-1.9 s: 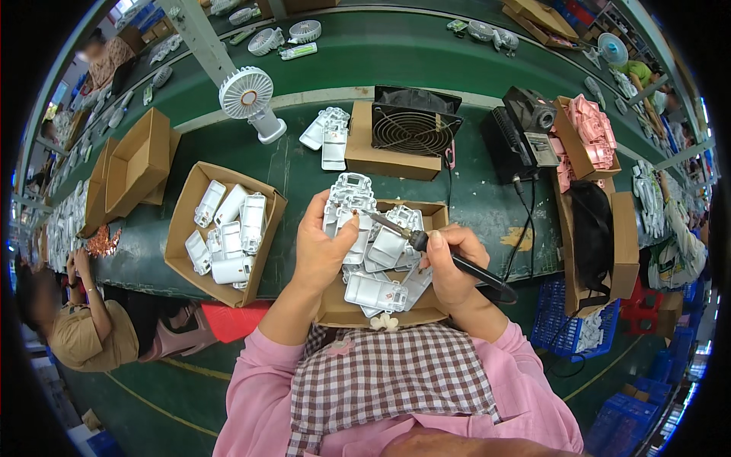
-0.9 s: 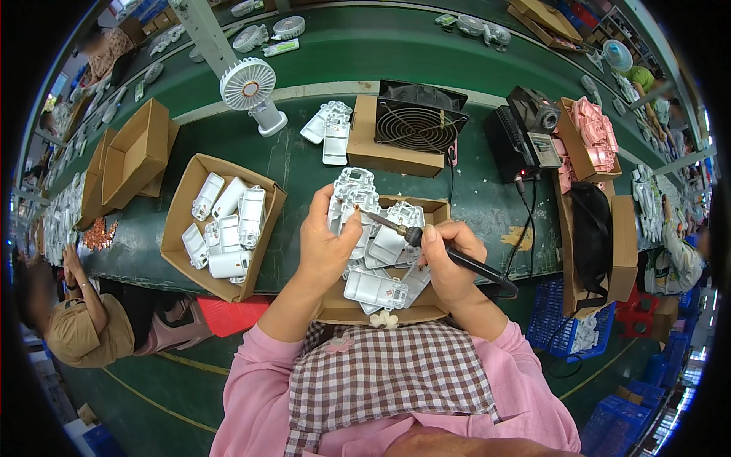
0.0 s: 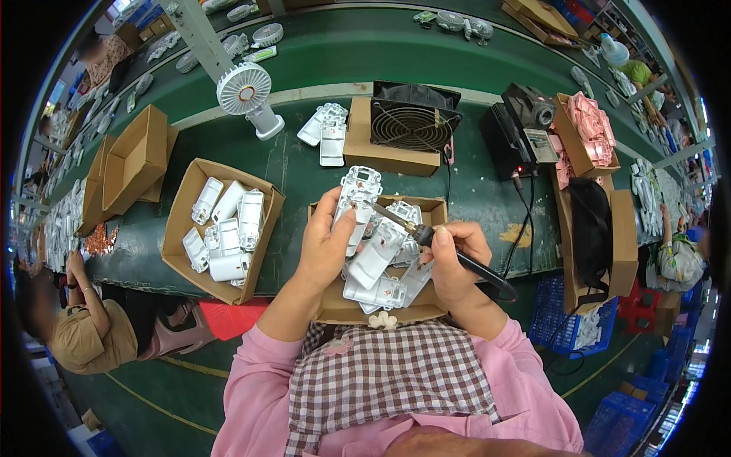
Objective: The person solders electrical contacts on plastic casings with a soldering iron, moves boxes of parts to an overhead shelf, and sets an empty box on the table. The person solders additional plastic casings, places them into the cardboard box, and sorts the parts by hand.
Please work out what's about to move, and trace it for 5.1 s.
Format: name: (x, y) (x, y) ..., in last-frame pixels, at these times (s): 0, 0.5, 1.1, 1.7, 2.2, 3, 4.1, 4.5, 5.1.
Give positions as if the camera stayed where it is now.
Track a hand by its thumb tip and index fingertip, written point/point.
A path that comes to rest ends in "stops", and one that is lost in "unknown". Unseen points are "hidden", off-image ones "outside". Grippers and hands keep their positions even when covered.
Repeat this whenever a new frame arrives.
right hand: (439, 233)/(441, 234) (432, 230)/(435, 237) (419, 232)/(424, 237) (418, 232)/(423, 237) (422, 231)/(428, 238) (424, 232)/(428, 239) (424, 227)/(429, 236) stops

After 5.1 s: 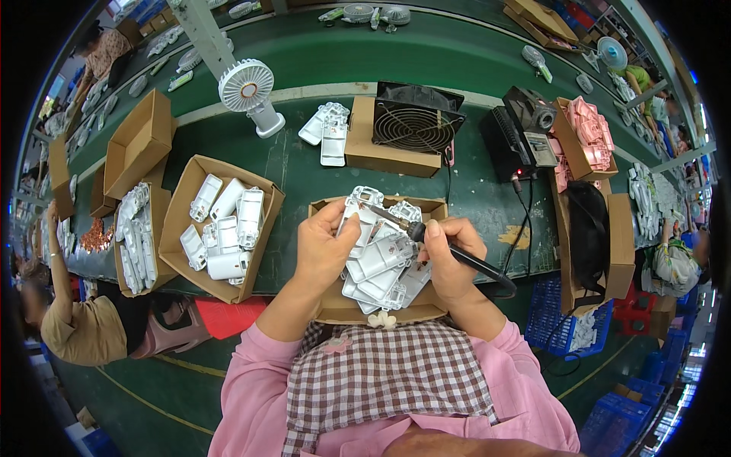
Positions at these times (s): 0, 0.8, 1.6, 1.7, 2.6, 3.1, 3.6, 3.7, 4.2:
black soldering iron: (436, 241) (452, 241) (510, 244) (521, 245) (499, 241) (503, 241) (488, 243) (486, 239) (535, 251)
shallow cardboard box: (379, 263) (379, 263) (364, 261) (353, 240) (372, 39) (362, 31) stops
shallow cardboard box: (138, 142) (138, 142) (138, 142) (138, 142) (138, 142) (138, 142) (126, 122) (118, 128) (393, 307)
left hand: (357, 218)/(364, 202) (359, 222)/(352, 201) (288, 275)/(283, 272) (268, 260)/(270, 255) (360, 38)/(364, 43) (189, 79)/(179, 88) (129, 148)/(119, 144) (114, 179)/(108, 169) (285, 304)/(304, 303)
right hand: (429, 227)/(433, 236) (449, 228)/(450, 235) (521, 228)/(513, 239) (532, 232)/(523, 243) (509, 232)/(503, 240) (516, 233)/(507, 241) (492, 236)/(492, 237) (491, 236)/(491, 235) (547, 249)/(539, 249)

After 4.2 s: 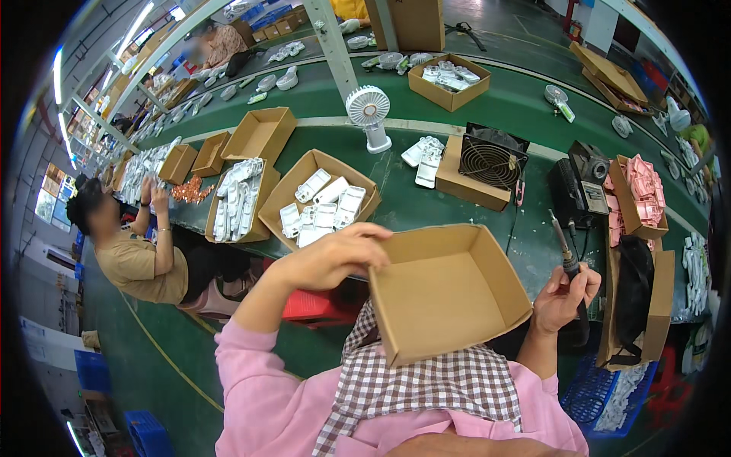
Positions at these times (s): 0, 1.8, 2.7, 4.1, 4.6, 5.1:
black soldering iron: (572, 274) (495, 269) (494, 270) (495, 271) stops
shallow cardboard box: (445, 291) (442, 273) stops
stack of white plastic casings: hidden (301, 234) (316, 231) (302, 233) (295, 226) (293, 259)
left hand: (359, 269)/(376, 269) (290, 239)/(301, 224) (318, 233)/(303, 220) (284, 230)/(305, 212) (291, 237)/(290, 216) (302, 276)/(301, 253)
right hand: (582, 272)/(577, 274) (492, 263)/(495, 260) (490, 266)/(494, 263) (491, 268)/(496, 265) (493, 263)/(497, 261) (496, 261)/(499, 261)

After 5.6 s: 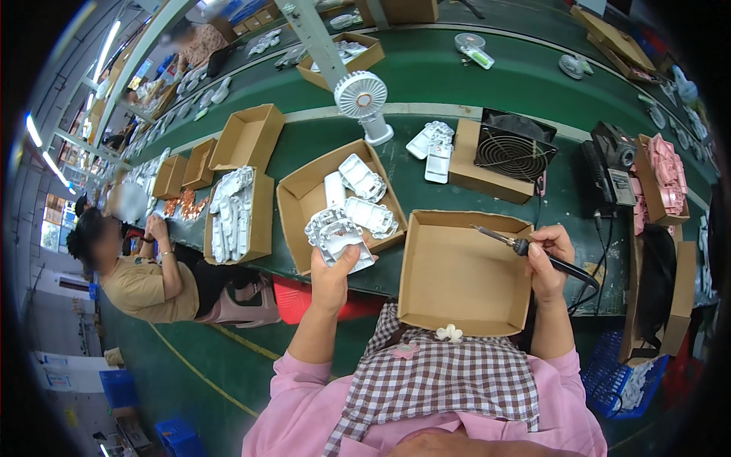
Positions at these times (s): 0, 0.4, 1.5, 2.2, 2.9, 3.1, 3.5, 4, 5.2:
black soldering iron: (536, 252) (536, 260) (518, 250) (519, 250) (519, 250) (519, 250) (523, 250) (529, 258) (523, 250)
stack of white plastic casings: (339, 238) (439, 203) (443, 202) (444, 203) (448, 205) (448, 206) (448, 206) (449, 198) (449, 210)
white plastic casing: hidden hidden hidden hidden hidden hidden hidden (450, 256) (481, 261)
left hand: (354, 244)/(350, 227) (451, 220)/(444, 197) (457, 217)/(445, 197) (458, 218)/(446, 197) (461, 220)/(449, 197) (459, 221)/(449, 198) (460, 221)/(449, 198) (443, 207)/(462, 206) (454, 213)/(450, 212)
right hand: (534, 246)/(538, 238) (537, 254)/(544, 252) (513, 235)/(520, 244) (513, 235)/(520, 244) (511, 237)/(519, 242) (510, 237)/(517, 241) (516, 237)/(522, 243) (526, 251)/(535, 249) (513, 236)/(518, 241)

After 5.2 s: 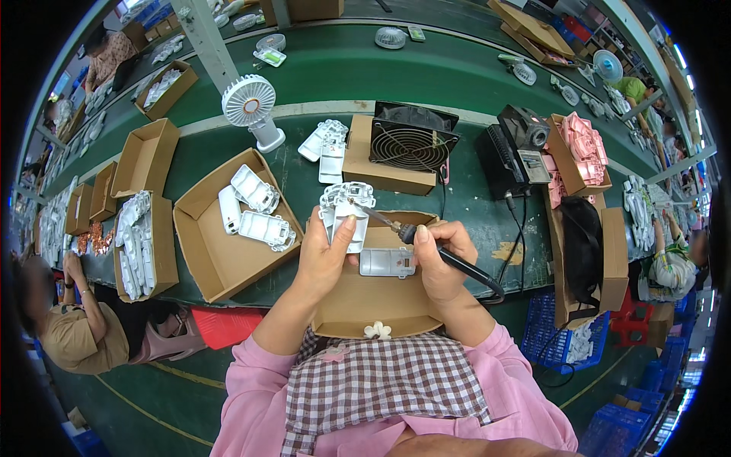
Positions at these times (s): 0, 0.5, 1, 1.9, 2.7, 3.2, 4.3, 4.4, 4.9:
stack of white plastic casings: (346, 214) (349, 217) (351, 218) (347, 217) (347, 219) (350, 221) (349, 226) stops
white plastic casing: hidden hidden hidden (365, 275) (350, 287) stops
white plastic casing: hidden hidden hidden hidden hidden (352, 229) (392, 277) stops

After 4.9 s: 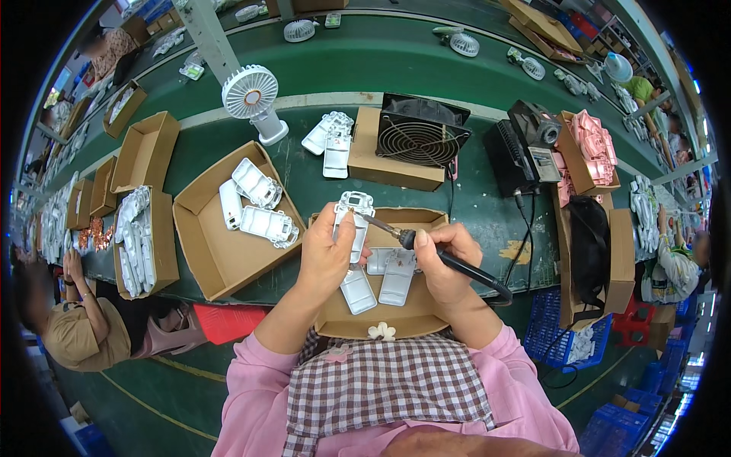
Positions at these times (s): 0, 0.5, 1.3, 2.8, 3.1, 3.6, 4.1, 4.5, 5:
black soldering iron: (431, 251) (430, 250) (430, 250) (447, 243) stops
stack of white plastic casings: (354, 224) (355, 223) (357, 226) (368, 250) stops
bunch of white plastic casings: (231, 205) (231, 205) (231, 205) (223, 226) (225, 218) (268, 230) (270, 244) (248, 193) (253, 207)
left hand: (351, 214)/(360, 216) (351, 214)/(360, 216) (356, 218)/(363, 219) (217, 235)/(222, 212) (219, 234)/(218, 222) (245, 233)/(263, 218) (254, 251)/(270, 231) (218, 204)/(238, 188) (232, 217)/(247, 190)
right hand: (417, 237)/(428, 242) (415, 237)/(425, 242) (416, 236)/(426, 242) (441, 228)/(447, 235) stops

